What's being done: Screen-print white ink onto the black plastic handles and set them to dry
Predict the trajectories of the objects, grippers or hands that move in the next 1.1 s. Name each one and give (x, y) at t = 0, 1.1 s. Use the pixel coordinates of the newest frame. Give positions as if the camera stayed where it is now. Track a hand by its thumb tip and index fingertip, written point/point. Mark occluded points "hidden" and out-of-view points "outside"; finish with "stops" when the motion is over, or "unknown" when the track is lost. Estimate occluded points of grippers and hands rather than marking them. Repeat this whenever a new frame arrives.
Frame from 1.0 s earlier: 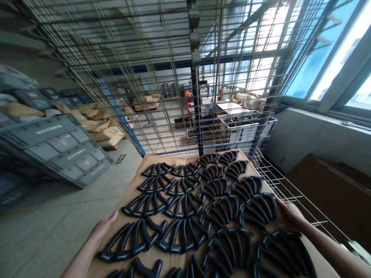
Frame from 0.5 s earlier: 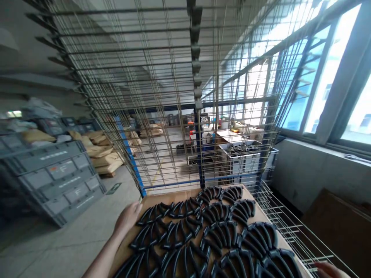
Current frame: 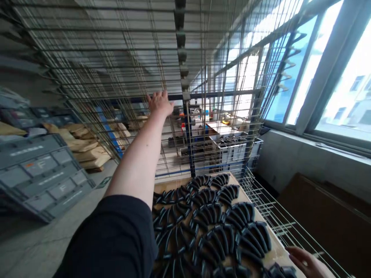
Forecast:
hinged wire rack shelf: (185, 89) (206, 241)
left hand: (176, 99)/(165, 94) outside

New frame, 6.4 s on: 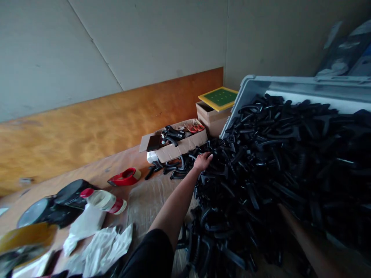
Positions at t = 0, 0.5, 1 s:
bunch of black plastic handles: (238, 185) (232, 197) (205, 236)
left hand: (213, 156)/(211, 155) (217, 173)/(216, 168) (192, 208)/(192, 213)

